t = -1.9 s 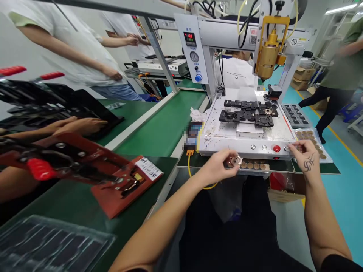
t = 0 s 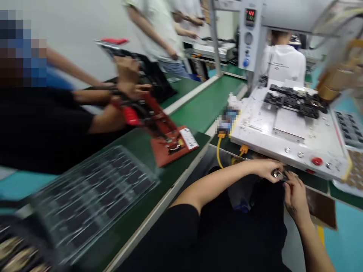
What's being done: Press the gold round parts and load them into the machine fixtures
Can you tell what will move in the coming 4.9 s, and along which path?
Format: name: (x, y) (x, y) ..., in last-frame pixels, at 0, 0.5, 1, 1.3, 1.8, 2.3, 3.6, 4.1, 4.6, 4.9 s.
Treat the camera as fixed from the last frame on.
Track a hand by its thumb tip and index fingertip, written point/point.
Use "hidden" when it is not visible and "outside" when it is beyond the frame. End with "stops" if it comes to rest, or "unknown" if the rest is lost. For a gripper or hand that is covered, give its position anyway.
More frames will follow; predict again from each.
gold round part: (276, 175) (270, 175) (259, 174) (256, 172) (263, 174) (264, 177) (267, 182) (267, 181) (267, 175) (267, 176)
brown round disc: hidden hidden hidden (275, 173) (277, 177) (273, 181) (267, 183) (267, 183) (267, 179) (268, 177)
left hand: (276, 183)/(280, 178) (271, 181)/(269, 176) (264, 187)/(263, 171) (259, 172)/(260, 167) (261, 172)/(266, 168) (262, 175)/(267, 170) (266, 180)/(271, 174) (267, 185)/(272, 176) (267, 182)/(267, 169) (268, 180)/(266, 177)

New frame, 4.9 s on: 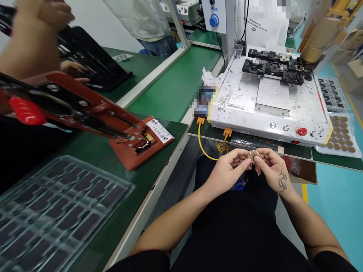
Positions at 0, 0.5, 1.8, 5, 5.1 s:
gold round part: (254, 156) (247, 156) (175, 137) (142, 146) (142, 146)
brown round disc: (254, 157) (247, 157) (180, 136) hidden hidden
right hand: (255, 156)/(254, 154) (248, 166)/(245, 151) (178, 144)/(177, 132) (229, 168)/(225, 168) (242, 164)/(238, 163)

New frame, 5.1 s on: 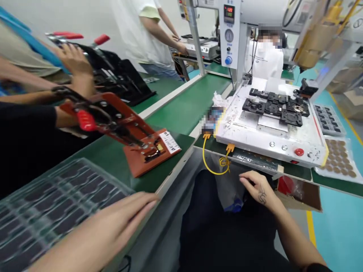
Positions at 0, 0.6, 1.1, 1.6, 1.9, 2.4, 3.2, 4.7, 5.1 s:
gold round part: hidden (302, 107) (302, 107) (302, 107) (302, 107) (302, 107) (313, 98) (249, 178) (248, 180)
brown round disc: hidden hidden hidden hidden hidden (295, 184) (313, 188) (263, 183) (264, 184)
left hand: (165, 202)/(177, 198) (263, 171)/(266, 161) (261, 175)/(265, 165) (262, 175)/(264, 163) (266, 170)/(264, 157) (295, 112)/(296, 111) (305, 108)/(304, 104) (246, 176)/(253, 171) (246, 178)/(252, 173)
right hand: (242, 179)/(238, 178) (271, 170)/(267, 167) (267, 170)/(266, 165) (266, 187)/(263, 186) (276, 188)/(274, 187) (297, 183)/(292, 177) (315, 186)/(313, 187) (264, 179)/(266, 187) (265, 180)/(267, 189)

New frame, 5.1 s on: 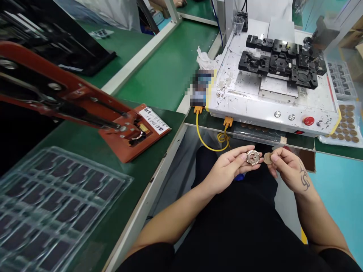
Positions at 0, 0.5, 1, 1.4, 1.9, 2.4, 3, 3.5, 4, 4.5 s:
gold round part: (253, 157) (254, 160) (254, 161) (253, 159) (240, 155) (233, 151) (234, 145) (219, 148) (217, 145) (180, 133)
brown round disc: (268, 158) (255, 160) (254, 162) (254, 159) hidden hidden (236, 143) (223, 144) (224, 139) (189, 129)
left hand: (250, 155)/(256, 148) (252, 158)/(258, 149) (254, 159)/(260, 151) (256, 164)/(259, 152) (247, 163)/(243, 148) (239, 158)/(234, 149) (237, 148)/(234, 147) (213, 139)/(207, 131) outside outside
right hand: (270, 155)/(271, 162) (258, 158)/(261, 164) (257, 159)/(261, 164) (256, 158)/(261, 164) (247, 158)/(248, 153) (238, 153)/(240, 144) (238, 145)/(239, 141) (229, 152)/(219, 139) (225, 148)/(217, 134) (188, 139)/(185, 126)

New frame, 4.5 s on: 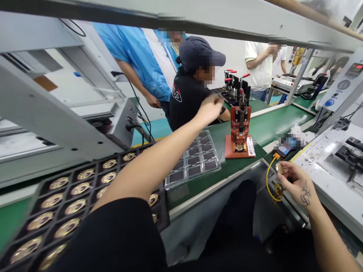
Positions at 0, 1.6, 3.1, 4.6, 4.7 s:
gold round part: (240, 148) (210, 146) (204, 160) hidden hidden
gold round part: (281, 168) (241, 148) stops
red-handled toggle press lever: (242, 94) hidden (245, 120) stops
left hand: (226, 99)/(227, 105) (215, 148)/(213, 142) (201, 164)/(199, 162) (233, 141)/(231, 140) (237, 137)/(234, 136)

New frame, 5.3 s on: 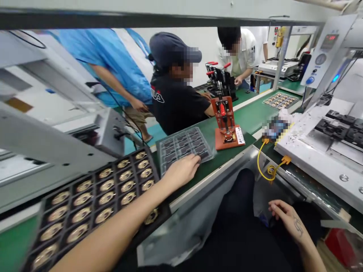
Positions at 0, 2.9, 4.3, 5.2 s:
gold round part: (229, 140) (229, 140) (228, 165) outside
red-handled toggle press lever: (222, 110) (219, 65) (209, 83) hidden
left hand: (197, 164)/(199, 166) (220, 56)/(220, 72) (227, 172)/(225, 160) outside
right hand: (271, 204)/(267, 206) (316, 208)/(311, 206) (228, 163)/(229, 166) (221, 185)/(221, 185)

